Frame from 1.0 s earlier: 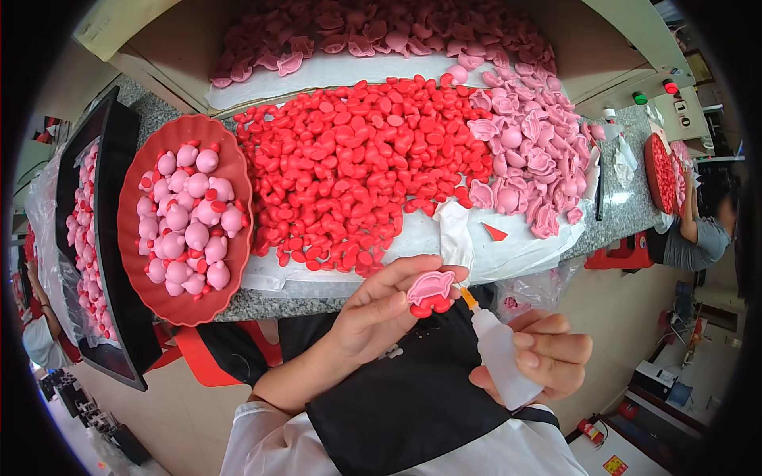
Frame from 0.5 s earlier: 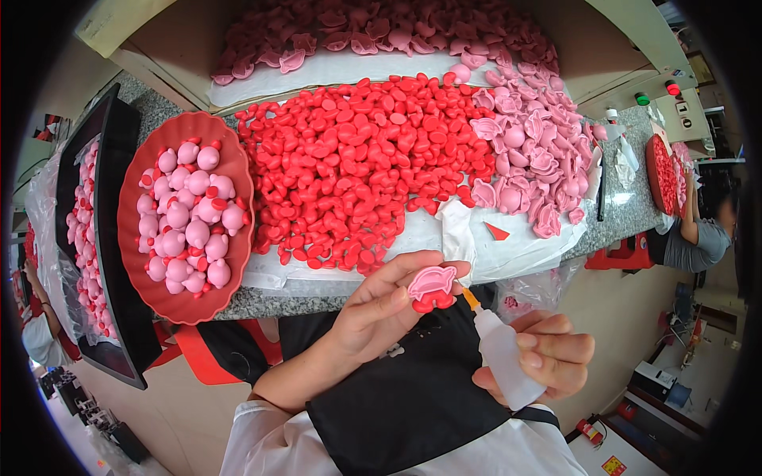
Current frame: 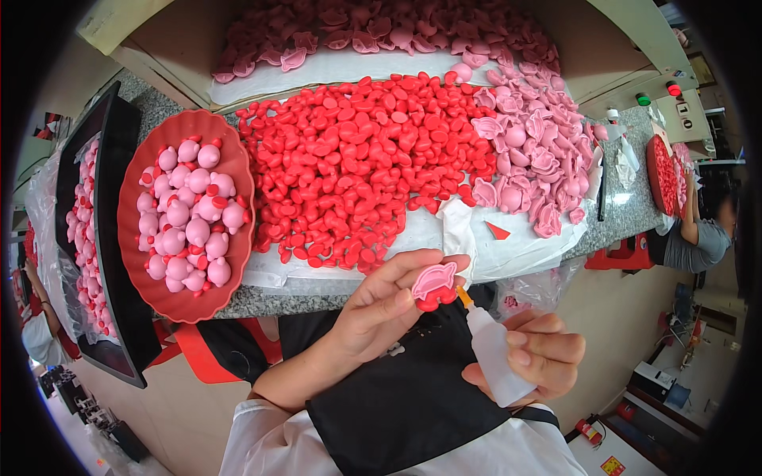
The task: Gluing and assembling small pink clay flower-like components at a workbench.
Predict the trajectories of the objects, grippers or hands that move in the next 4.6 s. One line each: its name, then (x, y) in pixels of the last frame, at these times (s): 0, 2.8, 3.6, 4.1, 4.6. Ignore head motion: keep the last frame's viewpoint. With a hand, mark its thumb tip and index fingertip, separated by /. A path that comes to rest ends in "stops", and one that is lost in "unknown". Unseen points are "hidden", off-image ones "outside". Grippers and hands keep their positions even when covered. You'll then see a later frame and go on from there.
glue bottle with orange nozzle: (499, 358) (500, 365) (473, 378) (469, 389) (458, 384)
right hand: (452, 372)/(515, 358) (448, 390)/(517, 362) (430, 398)/(486, 376) (430, 411)/(490, 388) (417, 407)/(470, 385)

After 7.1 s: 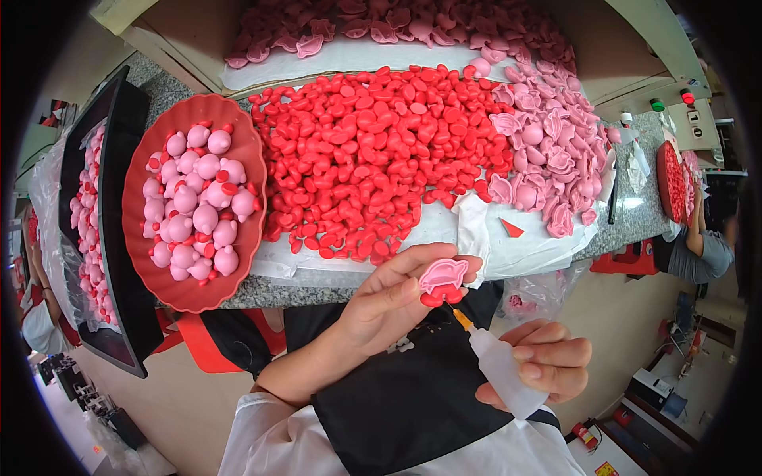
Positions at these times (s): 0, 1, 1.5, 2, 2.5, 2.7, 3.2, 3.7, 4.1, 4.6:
glue bottle with orange nozzle: (506, 374) (569, 224) (499, 300) (474, 331) (495, 362) (457, 354) (442, 344) (457, 344) (478, 322) (486, 312)
pink half shell with red feet: hidden (440, 258) (425, 305) (389, 305) (379, 313) (393, 319) (383, 318) (406, 329) (429, 330) (448, 330)
pink rounded half shell: hidden (539, 197) (462, 280) (432, 293) (452, 347) (409, 334) (398, 324) (414, 332) (441, 325) (456, 323)
right hand: (463, 390)/(523, 370) (546, 222)/(559, 189) (448, 299)/(484, 269) (425, 322)/(448, 292) (428, 363)/(450, 327) (399, 367)/(421, 314) (388, 351)/(405, 301) (410, 353)/(410, 311) (445, 350)/(427, 300) (469, 332)/(435, 313)

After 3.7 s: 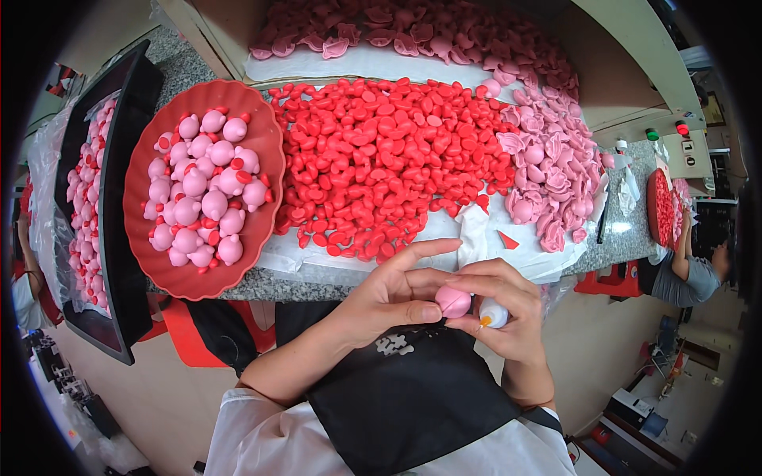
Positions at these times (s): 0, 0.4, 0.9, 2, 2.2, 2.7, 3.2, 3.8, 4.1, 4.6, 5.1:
glue bottle with orange nozzle: (493, 313) (511, 293) (515, 288) (516, 318) (517, 322) (502, 316) (495, 302) (508, 306) (500, 301) (505, 288) (534, 292)
pink half shell with red feet: (449, 300) (471, 300) (484, 301) (477, 302) (477, 311) (462, 304) (449, 289) (461, 293) (454, 291) (457, 276) (492, 279)
pink rounded half shell: (456, 302) (481, 295) (491, 296) (482, 302) (483, 311) (465, 304) (451, 289) (463, 293) (455, 291) (459, 276) (493, 280)
left hand: (441, 313)/(450, 245) (449, 306)/(467, 256) (477, 319)/(499, 284) (474, 319)/(483, 294) (471, 327)/(479, 303) (451, 319)/(451, 301) (424, 294)/(427, 281) (434, 298)/(436, 284) (425, 299)/(427, 284) (430, 283)/(433, 265) (464, 285)/(475, 262)
right hand: (449, 324)/(455, 283) (486, 316)/(465, 276) (503, 303)/(471, 288) (467, 315)/(491, 281) (460, 325)/(489, 287) (441, 329)/(466, 284) (437, 316)/(459, 273) (448, 318)/(471, 277) (442, 325)/(463, 277) (447, 304)/(469, 261) (477, 304)/(500, 263)

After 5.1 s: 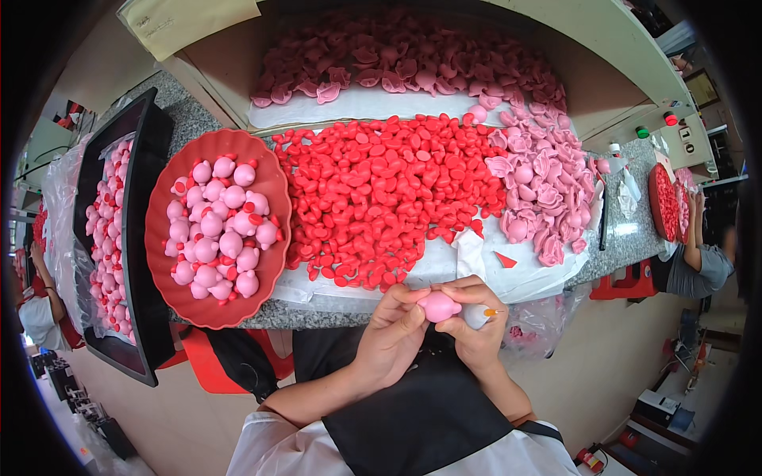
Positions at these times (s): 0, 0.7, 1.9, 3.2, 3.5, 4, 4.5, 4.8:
glue bottle with orange nozzle: (477, 315) (485, 322) (484, 329) (502, 297) (514, 337) (486, 332) (513, 353) (499, 348)
pink half shell with red feet: (438, 307) (446, 314) (438, 317) (440, 320) (443, 326) (439, 336) (442, 331) (435, 327)
pink rounded half shell: (439, 307) (447, 314) (438, 317) (439, 315) (443, 323) (438, 332) stops
white wiping cloth: (469, 252) (469, 252) (469, 252) (472, 275) (465, 316) (444, 330) (461, 331) (446, 345)
left hand: (414, 312)/(421, 295) (439, 329)/(441, 299) (440, 331)/(440, 300) (429, 319)/(443, 302) (438, 327)/(450, 310) (435, 329)/(441, 309) (433, 330)/(445, 311) (427, 331)/(442, 316)
right hand: (430, 326)/(446, 294) (441, 329)/(454, 298) (442, 323)/(452, 315) (484, 289)/(491, 282) (482, 334)/(490, 324) (451, 328)/(463, 318) (476, 337)/(489, 330) (461, 346)/(470, 337)

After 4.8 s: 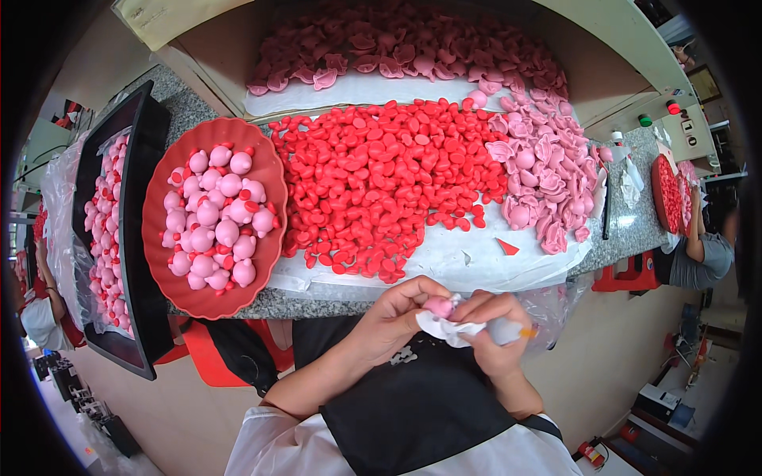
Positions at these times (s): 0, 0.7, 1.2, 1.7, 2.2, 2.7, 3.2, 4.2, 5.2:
glue bottle with orange nozzle: (506, 331) (495, 310) (519, 266) (491, 301) (471, 295) (466, 306) (473, 317) (462, 290) (483, 315)
pink half shell with red feet: (437, 308) (437, 305) (446, 299) (441, 306) (428, 311) (427, 319) (430, 307) (431, 294) (447, 291)
pink rounded half shell: (438, 307) (437, 302) (445, 297) (441, 306) (431, 310) (428, 319) (431, 307) (438, 287) (451, 292)
white wiping cloth: (449, 328) (462, 327) (487, 276) (470, 249) stops
left hand: (428, 311)/(444, 297) (432, 311)/(443, 287) (449, 319)/(447, 286) (451, 321)/(442, 290) (441, 334)/(426, 294) (421, 338)/(419, 320) (415, 313)/(417, 296) (422, 306)/(435, 271) (449, 314)/(453, 296)
right hand: (464, 329)/(475, 319) (456, 319)/(464, 302) (484, 264)/(494, 245) (448, 315)/(456, 301) (448, 313)/(447, 305) (446, 329)/(449, 313) (418, 334)/(441, 299) (447, 294)/(428, 277) (439, 307)/(460, 279)

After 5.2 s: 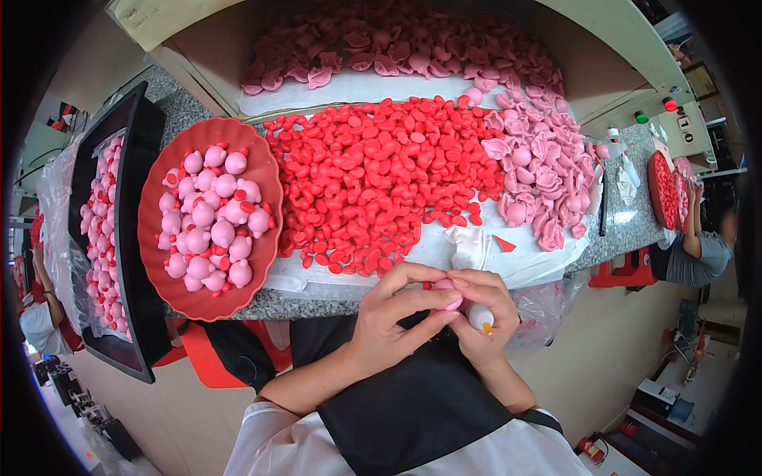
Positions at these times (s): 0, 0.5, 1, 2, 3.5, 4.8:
glue bottle with orange nozzle: (481, 318) (492, 322) (485, 323) (466, 319) (587, 211) (488, 301)
pink half shell with red feet: (445, 294) (453, 308) (444, 304) (418, 320) hidden hidden
pink rounded half shell: (449, 295) (454, 308) (445, 304) (418, 320) hidden hidden
small red feet piece: hidden hidden hidden hidden (561, 184) (451, 291)
left hand: (447, 317)/(452, 299) (439, 315)/(445, 297) (422, 313)/(434, 288) (421, 339)/(416, 305) (412, 36)/(413, 19) (431, 304)/(430, 287)
right hand: (437, 310)/(458, 282) (441, 328)/(464, 294) (436, 327)/(457, 294) (421, 329)/(436, 307) (552, 196)/(561, 177) (444, 308)/(449, 281)

